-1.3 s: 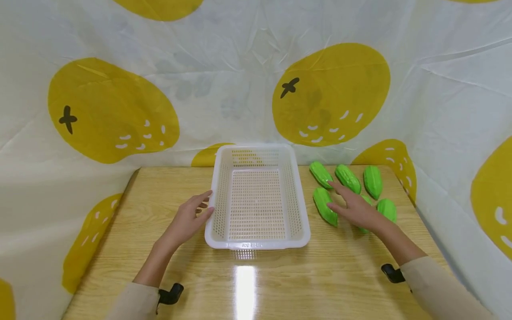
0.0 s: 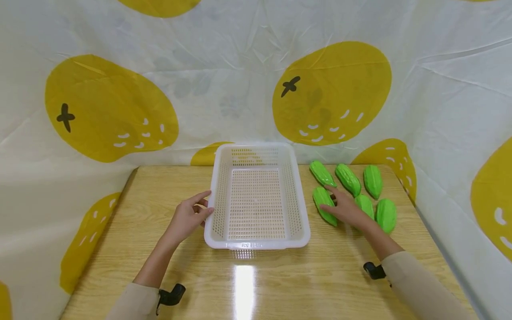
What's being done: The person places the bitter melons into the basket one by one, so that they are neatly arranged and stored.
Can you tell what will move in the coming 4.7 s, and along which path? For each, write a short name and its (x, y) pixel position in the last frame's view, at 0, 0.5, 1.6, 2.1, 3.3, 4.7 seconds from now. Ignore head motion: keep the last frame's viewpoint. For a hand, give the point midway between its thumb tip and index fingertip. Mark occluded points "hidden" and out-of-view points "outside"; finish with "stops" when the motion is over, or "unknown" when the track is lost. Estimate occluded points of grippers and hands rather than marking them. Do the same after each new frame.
green bitter melon: (325, 206) (324, 206) (329, 190) (319, 174) (272, 181) (246, 222)
right hand: (328, 196) (328, 197) (334, 182) (324, 168) (273, 180) (246, 224)

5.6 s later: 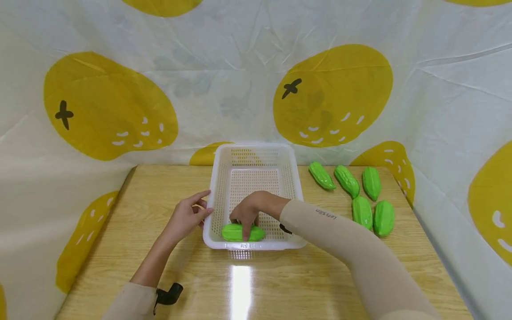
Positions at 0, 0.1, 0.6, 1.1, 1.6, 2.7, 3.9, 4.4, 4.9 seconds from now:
right hand: (245, 236) (245, 236) (243, 235) (244, 219) (255, 206) (339, 187) (365, 200) (362, 203) (358, 208)

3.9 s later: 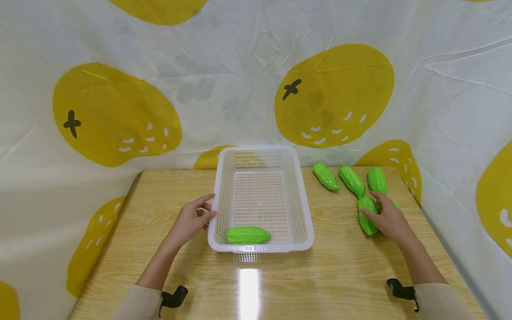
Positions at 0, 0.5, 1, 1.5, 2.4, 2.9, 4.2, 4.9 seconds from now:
green bitter melon: (368, 215) (366, 217) (363, 220) (359, 219) (351, 198) (336, 181) (270, 181) (252, 197)
right hand: (371, 200) (368, 203) (364, 209) (358, 207) (352, 185) (336, 172) (264, 180) (247, 199)

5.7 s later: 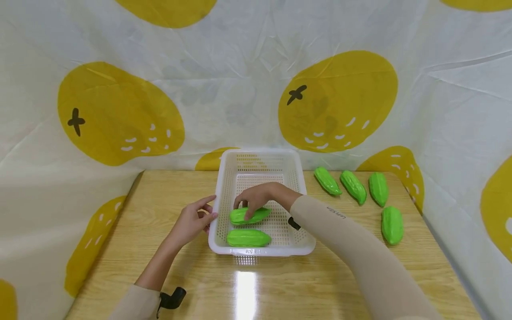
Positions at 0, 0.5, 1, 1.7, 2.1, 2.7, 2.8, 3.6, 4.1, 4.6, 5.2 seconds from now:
right hand: (244, 218) (244, 224) (245, 224) (243, 222) (245, 223) (245, 224) (245, 224) (251, 207) (270, 184) (317, 179) (376, 189)

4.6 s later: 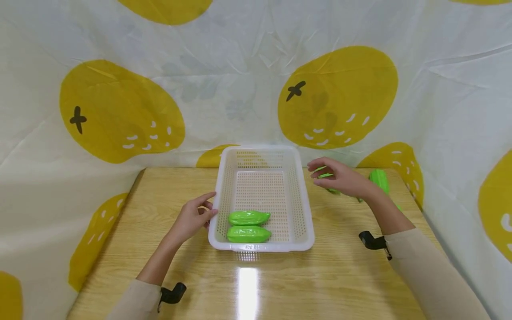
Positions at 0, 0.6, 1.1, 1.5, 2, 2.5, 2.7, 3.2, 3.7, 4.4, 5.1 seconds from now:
green bitter melon: (392, 221) (392, 221) (392, 221) (392, 221) (394, 221) (393, 222) (394, 223) (395, 211) (375, 191) (343, 174) (303, 162)
right hand: (316, 175) (375, 185) (407, 191) (408, 200) (404, 210) (403, 212) (403, 212) (403, 201) (380, 181) (343, 163) (303, 157)

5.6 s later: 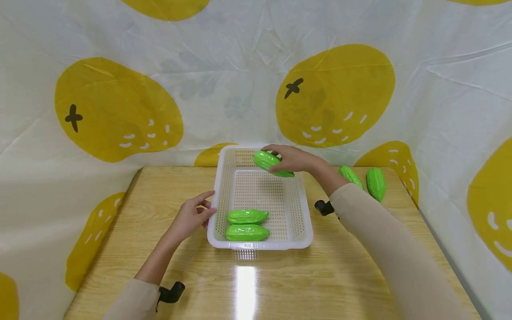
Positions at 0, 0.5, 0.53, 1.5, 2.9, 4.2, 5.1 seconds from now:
green bitter melon: (273, 164) (255, 174) (255, 176) (248, 196) stops
right hand: (271, 161) (252, 173) (251, 174) (245, 198) (244, 201) (248, 185) (302, 160)

